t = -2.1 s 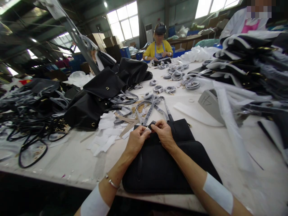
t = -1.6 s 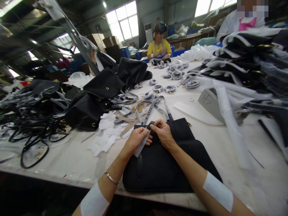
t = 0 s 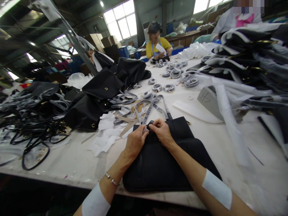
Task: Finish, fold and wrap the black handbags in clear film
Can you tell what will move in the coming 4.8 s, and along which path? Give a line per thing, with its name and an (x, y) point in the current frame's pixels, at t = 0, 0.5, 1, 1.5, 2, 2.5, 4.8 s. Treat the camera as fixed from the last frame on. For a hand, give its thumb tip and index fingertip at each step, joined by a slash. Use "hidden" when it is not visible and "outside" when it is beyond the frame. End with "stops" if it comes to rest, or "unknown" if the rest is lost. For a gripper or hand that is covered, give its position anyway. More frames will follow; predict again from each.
white wrapping strip: (144, 132) (142, 135) (143, 131) (142, 134) (143, 132) (139, 139) hidden
left hand: (148, 133)/(147, 127) (149, 132)/(147, 133) (150, 131)/(146, 133) (150, 131)/(148, 132) (149, 131)/(147, 132) (151, 126)/(148, 130) (154, 117)/(152, 118)
right hand: (149, 124)/(154, 126) (151, 123)/(155, 125) (150, 123)/(155, 125) (149, 124)/(154, 126) (148, 125)/(154, 127) (150, 124)/(152, 125) (147, 136)/(140, 132)

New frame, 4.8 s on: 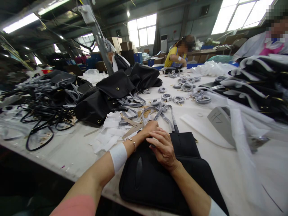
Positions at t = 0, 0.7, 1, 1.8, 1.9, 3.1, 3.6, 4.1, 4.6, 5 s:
black handbag with wrapped handles: (166, 174) (166, 172) (166, 173) (166, 167) (165, 166) (165, 175) (162, 178) (169, 181) (170, 188) (169, 190)
white wrapping strip: hidden (161, 132) (158, 126) (163, 131) (160, 131) (159, 140) (158, 150) stops
left hand: (161, 127)/(159, 126) (159, 131)/(162, 131) (159, 128)/(161, 130) (161, 134)/(162, 130) (160, 134)/(161, 130) (158, 133)/(162, 130) (160, 161)/(157, 153) (167, 192)/(163, 179) (168, 188)/(167, 168) (166, 179)/(166, 165)
right hand: (153, 144)/(147, 139) (155, 145)/(150, 138) (154, 145)/(151, 136) (164, 129)/(171, 121) (163, 130)/(167, 123) (165, 156)/(168, 151) (166, 158)/(168, 152) (167, 159)/(166, 152) (166, 170)/(164, 169) (166, 168)/(165, 169)

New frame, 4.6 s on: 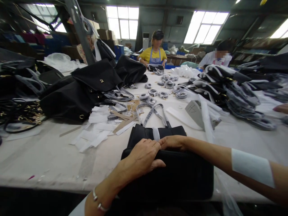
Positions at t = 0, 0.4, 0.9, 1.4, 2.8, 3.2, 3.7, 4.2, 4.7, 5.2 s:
black handbag with wrapped handles: (166, 166) (164, 168) (163, 171) (161, 176) (163, 165) (169, 162) (168, 142) (157, 136) stops
black handbag with gold hardware: (67, 102) (67, 102) (67, 102) (67, 102) (67, 102) (67, 102) (67, 102) (70, 102) (64, 94) (69, 83)
left hand: (165, 166)/(162, 150) (162, 159)/(160, 149) (163, 162)/(158, 152) (162, 161)/(159, 153) (166, 161)/(159, 154) (168, 156)/(159, 149) (167, 146)/(164, 142) (82, 115)/(75, 115) (64, 97)/(61, 94) (56, 57)/(52, 54)
right hand: (160, 153)/(158, 153) (161, 150)/(160, 152) (161, 151)/(161, 155) (163, 155)/(159, 157) (164, 152)/(165, 151) (166, 147)/(167, 145) (150, 122)/(149, 124) (148, 126)/(148, 128) stops

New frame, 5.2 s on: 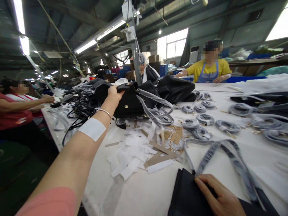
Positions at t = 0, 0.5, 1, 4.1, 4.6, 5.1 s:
black handbag with gold hardware: (122, 101) (118, 98) (113, 98) (119, 114) stops
black handbag with gold hardware: (148, 92) (148, 92) (148, 92) (148, 92) (145, 94) (143, 99)
left hand: (117, 85)/(116, 83) (100, 78)/(101, 76) (95, 76)/(97, 75) (151, 116)/(149, 117) (162, 102)/(158, 106) (153, 40)/(149, 43)

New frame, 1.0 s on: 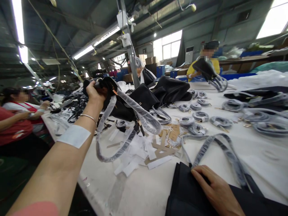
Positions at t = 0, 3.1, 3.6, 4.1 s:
black handbag with gold hardware: (112, 101) (119, 116) stops
left hand: (95, 81)/(97, 81) (150, 116)/(148, 117) (159, 102)/(156, 107) (147, 47)/(144, 50)

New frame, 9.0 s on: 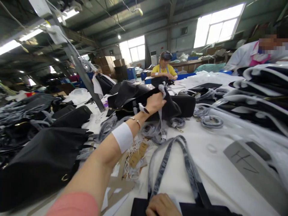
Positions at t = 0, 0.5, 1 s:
black handbag with gold hardware: (151, 105) (154, 94) (157, 84)

